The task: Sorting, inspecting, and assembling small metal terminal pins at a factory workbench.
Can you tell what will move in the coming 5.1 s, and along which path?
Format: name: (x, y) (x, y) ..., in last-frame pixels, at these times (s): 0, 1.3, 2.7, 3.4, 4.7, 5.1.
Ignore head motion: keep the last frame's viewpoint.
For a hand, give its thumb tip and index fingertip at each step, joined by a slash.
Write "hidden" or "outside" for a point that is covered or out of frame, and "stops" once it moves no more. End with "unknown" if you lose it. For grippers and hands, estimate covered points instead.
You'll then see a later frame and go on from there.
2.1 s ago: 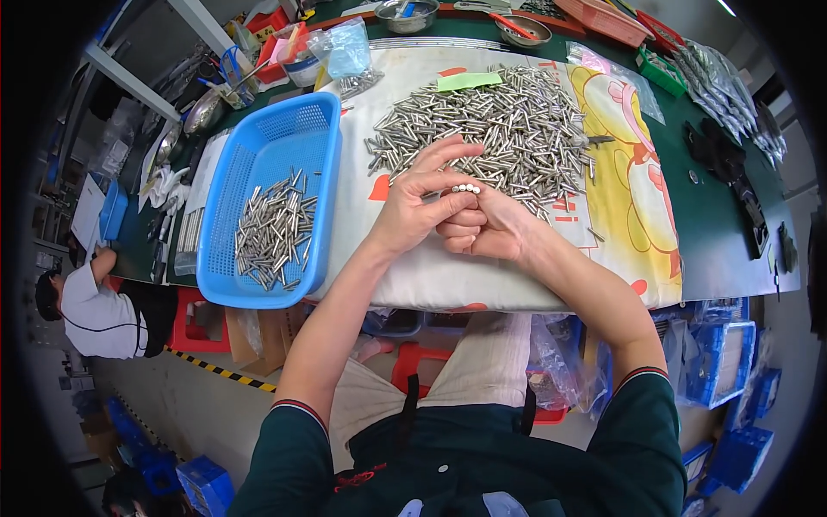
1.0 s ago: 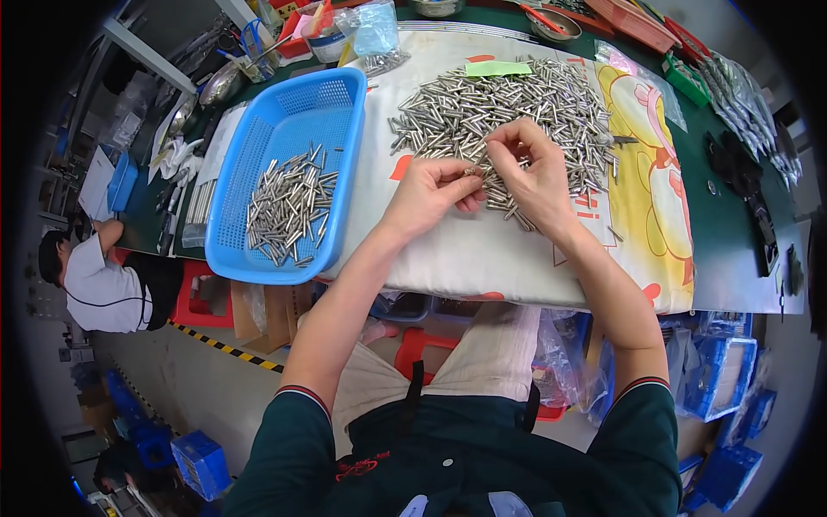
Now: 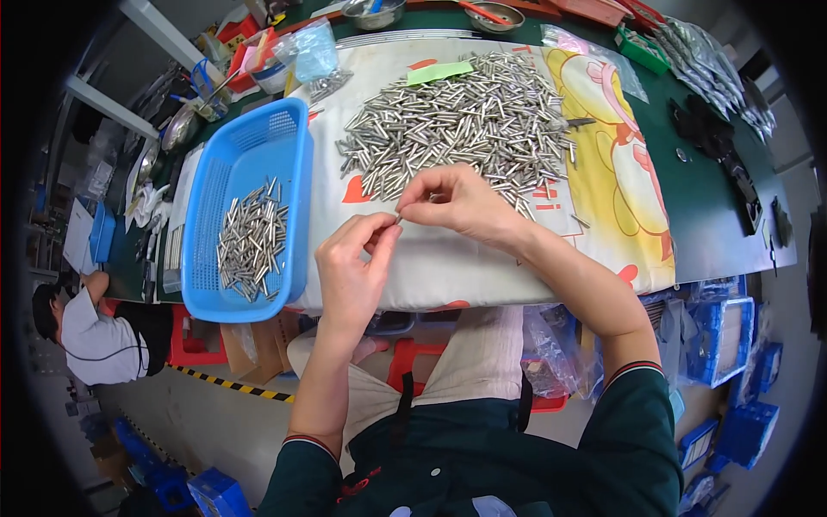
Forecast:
small dark metal blade tool: (579, 123) (423, 206) (413, 208) (401, 219) hidden hidden
silver metal pin: (398, 220) (386, 242) (385, 242) (386, 244) (380, 246) (378, 246)
left hand: (392, 229)/(388, 220) (373, 249)/(373, 245) stops
right hand: (404, 215)/(401, 210) (419, 136)/(433, 189) (409, 140)/(424, 191) (377, 163)/(396, 201) (574, 68)/(566, 74) (554, 97)/(555, 97)

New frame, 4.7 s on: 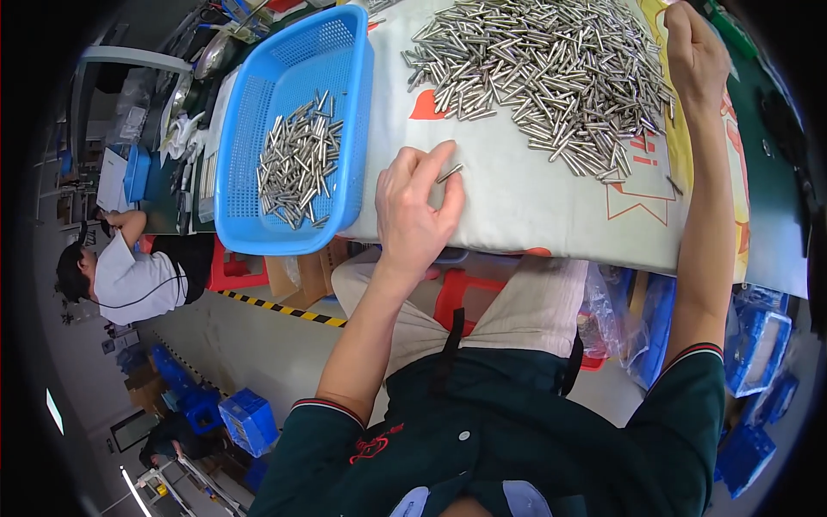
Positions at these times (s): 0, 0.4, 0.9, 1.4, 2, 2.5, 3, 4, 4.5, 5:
silver metal pin: (450, 173) (448, 173) (442, 190) hidden hidden hidden hidden hidden hidden hidden
bunch of silver metal pins: hidden hidden hidden hidden hidden hidden hidden (475, 140) (476, 140) (495, 79)
left hand: (447, 181)/(447, 170) (444, 179)/(445, 172) (439, 192)/(427, 192) (255, 151)/(260, 132) (311, 145)/(308, 121) (457, 121)/(446, 112) (437, 153)/(433, 147) (452, 141)/(449, 132) (448, 140)/(448, 134) (485, 92)/(481, 84)
right hand: (682, 20)/(670, 24) (646, 44)/(645, 44) (558, 60)/(555, 52) (479, 113)/(479, 106) (496, 136)/(497, 129) (490, 141)/(496, 136) (499, 138)/(502, 135) (491, 145)/(496, 138) (493, 157)/(499, 151) (507, 95)/(511, 84)

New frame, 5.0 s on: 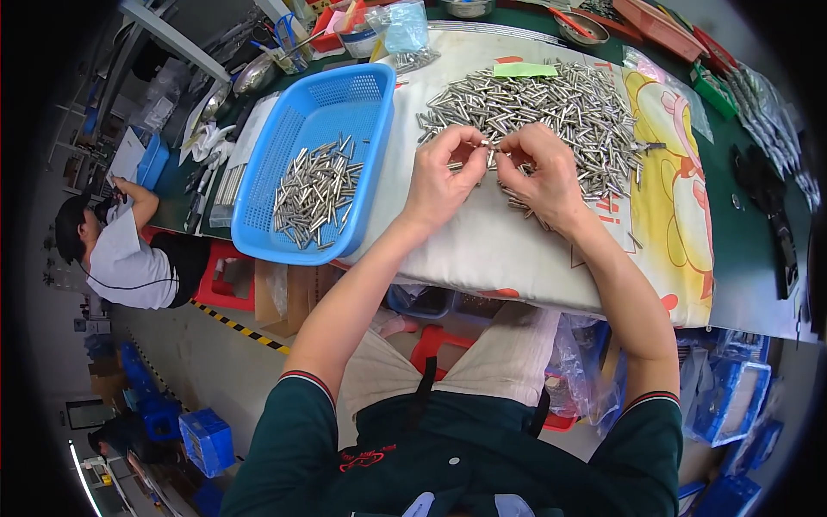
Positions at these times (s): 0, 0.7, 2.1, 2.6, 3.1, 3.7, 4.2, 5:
bunch of silver metal pins: (491, 146) (491, 157) (486, 161) (486, 169) (484, 178) (484, 182) (480, 175) (479, 174)
left hand: (481, 156)/(479, 149) (479, 162)/(485, 148) (475, 165)/(480, 156) (471, 166)/(484, 168) (470, 166)/(491, 171) (472, 166)/(497, 176) (469, 162)/(498, 169) (464, 156)/(490, 166)
right hand: (498, 160)/(502, 151) (497, 162)/(493, 150) (491, 167)/(495, 164) (491, 164)/(492, 161) (489, 167)/(495, 169) (488, 169)/(494, 173) (484, 189)/(490, 164) (503, 153)/(505, 140)

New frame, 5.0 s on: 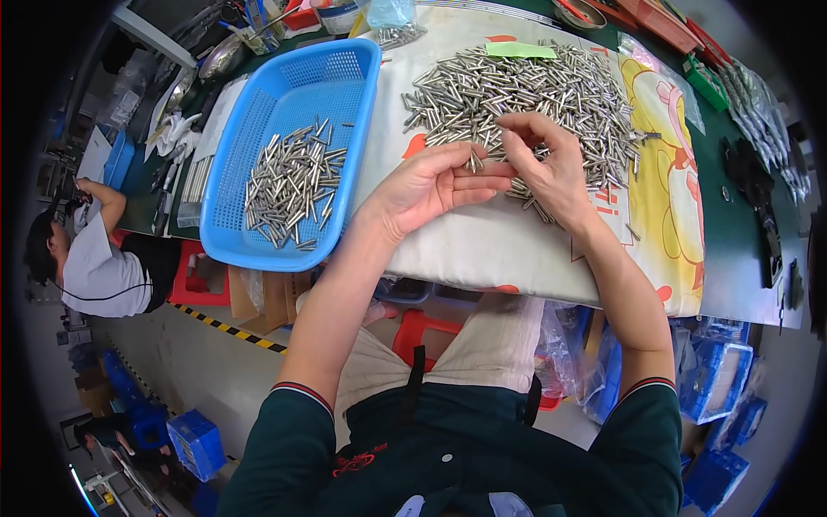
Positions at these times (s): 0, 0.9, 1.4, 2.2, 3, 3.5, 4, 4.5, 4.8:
small dark metal blade tool: (647, 136) (647, 136) (647, 136) (648, 133) (503, 184) (494, 184) (494, 183) (485, 184) (483, 184)
bunch of silver metal pins: (474, 162) (463, 180) hidden hidden hidden hidden hidden hidden hidden
silver metal pin: hidden (488, 156) (460, 189) (410, 197) (452, 214) stops
left hand: (458, 142)/(486, 153) (471, 148)/(485, 158) (440, 186)/(439, 183) (386, 196)/(382, 192) (444, 220)/(440, 216) stops
right hand: (501, 139)/(503, 126) (492, 146)/(486, 148) (579, 98)/(579, 95) (653, 139)/(652, 130) (518, 111)/(519, 177) (477, 133)/(498, 185) (485, 130)/(500, 182) (456, 143)/(486, 193) (447, 157)/(475, 199)

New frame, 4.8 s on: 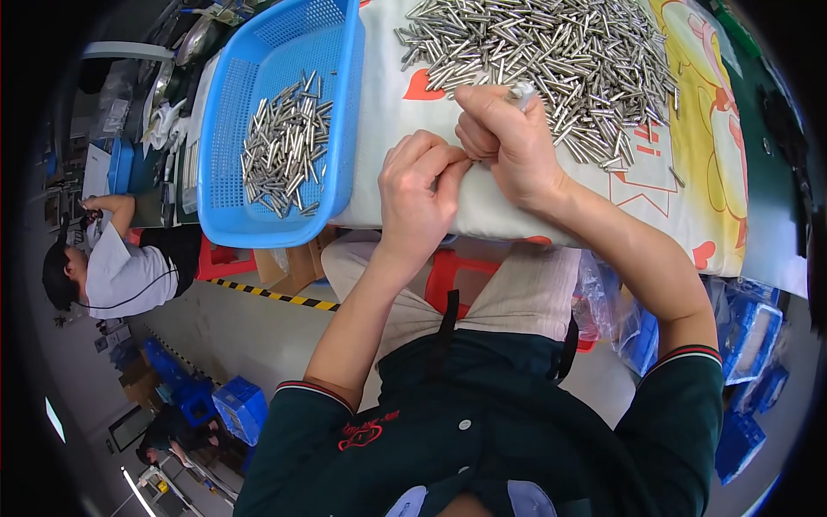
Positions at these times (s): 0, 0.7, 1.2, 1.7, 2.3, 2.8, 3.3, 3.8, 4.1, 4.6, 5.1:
small dark metal blade tool: (501, 120) (681, 51) (683, 58) (686, 67) stops
silver metal pin: (472, 159) (441, 134) (459, 124) (468, 132) hidden hidden hidden hidden hidden hidden hidden
few silver metal pins: hidden hidden hidden hidden hidden (491, 102) (502, 110) (499, 136) (478, 148) hidden hidden
left hand: (459, 166)/(457, 164) (425, 127)/(440, 113) (443, 122)/(463, 108) (458, 137)/(459, 123) (455, 127)/(458, 123) (476, 114)/(480, 106) (485, 118)/(487, 105) (484, 118)/(501, 124) (478, 121)/(498, 124) (238, 120)/(229, 113) (443, 103)/(439, 94)
right hand: (453, 92)/(494, 138) (666, 34)/(675, 41) (662, 25)/(670, 18) (590, 34)/(589, 26) (554, 55)/(551, 50) (536, 90)/(535, 83) (512, 119)/(511, 109) (509, 118)/(510, 111) (508, 117)/(509, 110) (534, 72)/(534, 69) (453, 77)/(455, 71)

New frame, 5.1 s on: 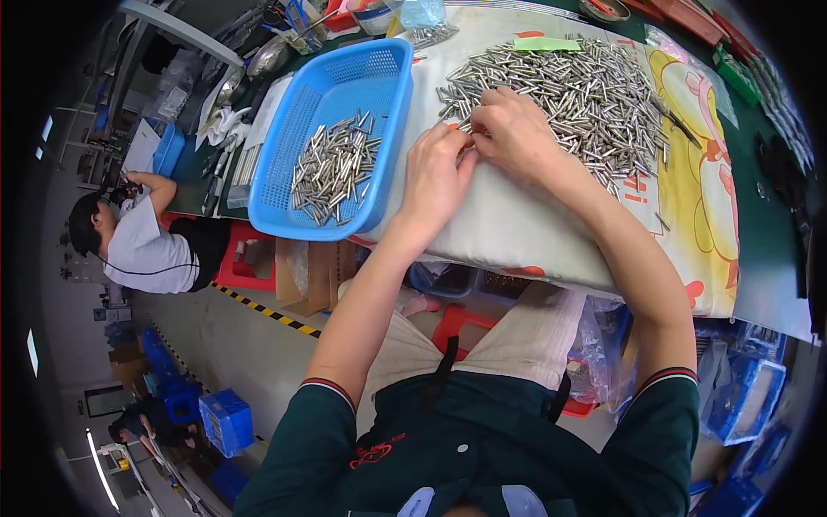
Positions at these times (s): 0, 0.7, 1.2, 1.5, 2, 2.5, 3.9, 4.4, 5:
bunch of silver metal pins: hidden (463, 137) (498, 166) (520, 187) (518, 194) (504, 161) (520, 129) (517, 131) (511, 135)
left hand: (467, 153)/(465, 146) (456, 165)/(457, 162) (487, 143)/(484, 138) (487, 140)/(482, 140) (487, 147)/(497, 140) (489, 156)/(500, 145) (506, 135)/(511, 124) (505, 137)/(512, 123) (498, 133)/(509, 127)
right hand: (478, 133)/(480, 129) (479, 135)/(476, 135) (538, 136)/(543, 132) (533, 186)/(537, 180) (532, 193)/(530, 188) (521, 186)/(518, 180) (525, 135)/(527, 125) (521, 138)/(523, 129) (511, 142)/(522, 141)

